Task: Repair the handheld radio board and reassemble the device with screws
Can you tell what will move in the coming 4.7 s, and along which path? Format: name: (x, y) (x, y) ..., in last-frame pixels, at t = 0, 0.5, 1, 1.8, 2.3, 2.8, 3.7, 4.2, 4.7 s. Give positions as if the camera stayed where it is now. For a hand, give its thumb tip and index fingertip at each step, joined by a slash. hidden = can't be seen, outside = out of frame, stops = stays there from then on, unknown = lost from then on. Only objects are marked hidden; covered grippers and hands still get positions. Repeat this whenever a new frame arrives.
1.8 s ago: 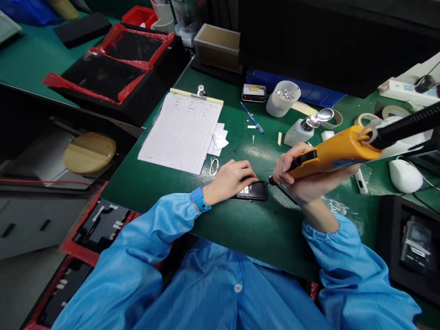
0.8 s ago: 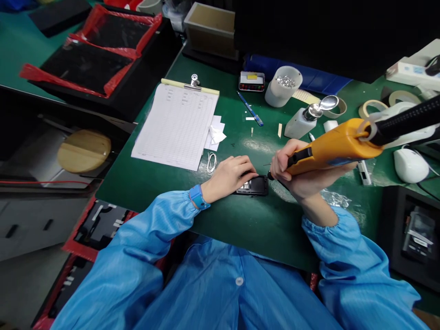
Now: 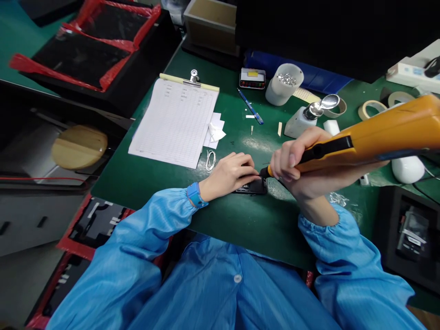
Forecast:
yellow electric screwdriver: (364, 140) (363, 158) (347, 179) (338, 185) (340, 173) (342, 174) (335, 178) (330, 180) (324, 185)
left hand: (259, 177)/(255, 176) (260, 180)/(258, 182) (260, 182)/(257, 184) (259, 183)/(257, 185) (260, 185)/(256, 186) (263, 195)/(251, 189) (256, 196)/(263, 176) stops
right hand: (428, 160)/(295, 165) (405, 176)/(294, 180) (342, 213)/(290, 195) (322, 193)/(292, 204) (371, 181)/(292, 197) (373, 174)/(294, 196) (340, 191)/(283, 197) (318, 189)/(281, 200) (292, 189)/(272, 204)

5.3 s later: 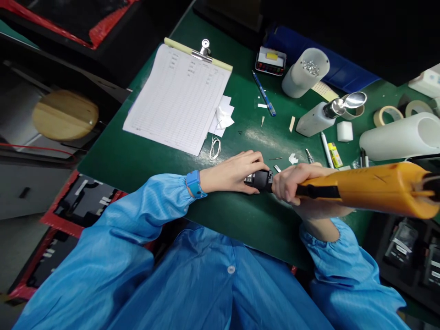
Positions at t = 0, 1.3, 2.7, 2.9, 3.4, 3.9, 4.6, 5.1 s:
yellow electric screwdriver: (354, 188) (408, 161) outside outside outside (427, 143) (352, 141) (343, 147)
left hand: (257, 191)/(267, 174) (239, 128)/(240, 133) (268, 168)/(263, 161) (268, 168)/(263, 162) (271, 172)/(264, 163) (265, 165)/(262, 162) (261, 161)/(263, 162) (261, 162)/(263, 165)
right hand: (356, 204)/(291, 203) outside/(315, 176) unknown

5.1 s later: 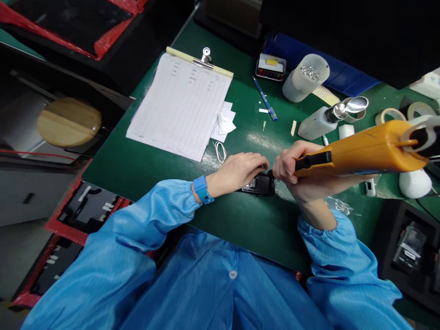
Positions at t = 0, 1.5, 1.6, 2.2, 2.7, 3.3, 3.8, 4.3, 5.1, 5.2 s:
yellow electric screwdriver: (347, 156) hidden hidden hidden hidden hidden (254, 189) (259, 202) hidden hidden
black handheld radio: (256, 184) (259, 187) (259, 187) (259, 187) (252, 186) (247, 184) (246, 183) (242, 182) (255, 185) (255, 185)
left hand: (263, 167)/(265, 170) (271, 179)/(271, 172) (271, 179)/(272, 172) (269, 182)/(269, 174) (259, 174)/(262, 171) (255, 171)/(259, 171) (255, 169)/(254, 170) (252, 168)/(258, 170) (262, 175)/(266, 163) (262, 174)/(265, 162)

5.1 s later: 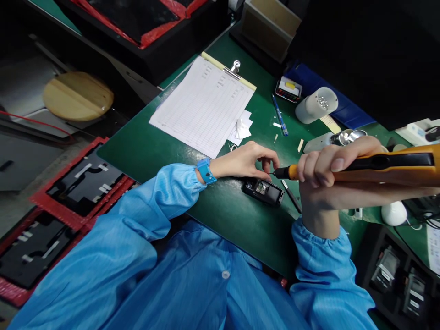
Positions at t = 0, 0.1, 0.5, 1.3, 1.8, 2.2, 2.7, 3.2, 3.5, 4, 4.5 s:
yellow electric screwdriver: (375, 166) (374, 164) (376, 154) (338, 145) (325, 147) (322, 156) (374, 143) (328, 127) (331, 139) stops
black handheld radio: (263, 191) (263, 191) (263, 191) (262, 190) (262, 189) (262, 188) (264, 190) (263, 191) (272, 186) (273, 188) (274, 183)
left hand: (270, 182)/(275, 173) (271, 182)/(275, 171) (272, 178)/(275, 167) (250, 180)/(266, 169) (250, 191)/(262, 179) (250, 190)/(259, 180) (250, 193)/(270, 172) (249, 195)/(269, 178) (266, 192)/(270, 170) (282, 183)/(272, 171) (284, 187)/(272, 165)

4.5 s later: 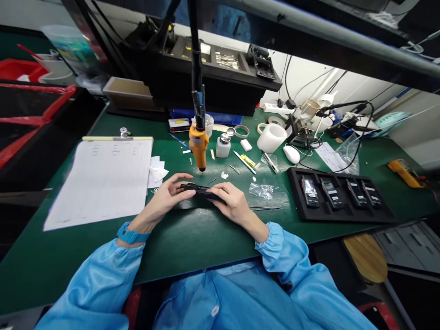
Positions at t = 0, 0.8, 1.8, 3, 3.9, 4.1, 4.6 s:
black handheld radio: (199, 191) (205, 188) (206, 203) (202, 201) (202, 215) stops
left hand: (198, 190)/(191, 179) (184, 171)/(193, 182) (214, 213)/(209, 208) (214, 200)/(212, 207) (186, 157)/(183, 147) (187, 157)/(185, 148) (186, 151)/(182, 143)
right hand: (209, 198)/(202, 192) (207, 192)/(208, 186) (193, 205)/(207, 179) (204, 186)/(207, 192) (199, 192)/(203, 203) stops

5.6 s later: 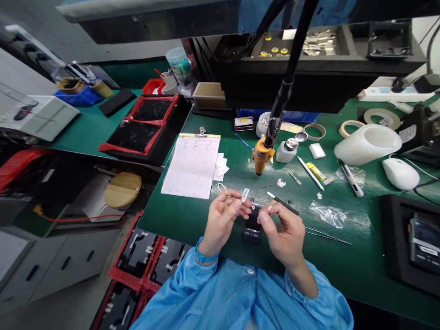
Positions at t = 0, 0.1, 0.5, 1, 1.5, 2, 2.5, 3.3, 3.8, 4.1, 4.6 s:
black handheld radio: (253, 224) (253, 224) (253, 224) (253, 224) (253, 224) (253, 224) (253, 224) (253, 221) (259, 228) (262, 234) (266, 245)
clear film with white label: (253, 202) (254, 204) (256, 214) (256, 219) (259, 218) (259, 214) (236, 192) (243, 178) stops
left hand: (242, 199)/(237, 196) (241, 200)/(239, 199) (247, 215)/(241, 209) (251, 221)/(243, 217) (258, 226)/(245, 216) (255, 224)/(239, 207) (235, 204)/(225, 195) (254, 229)/(242, 206) (261, 240)/(250, 210) (264, 248)/(253, 212) (259, 255)/(256, 216)
right hand: (260, 209)/(262, 223) (264, 209)/(267, 225) (271, 215)/(277, 232) (271, 216)/(277, 233) (275, 211)/(277, 228) (276, 204)/(277, 218) (270, 207)/(270, 212) (245, 212)/(250, 201) (245, 222)/(255, 207) (253, 224)/(258, 213) (265, 221)/(262, 216)

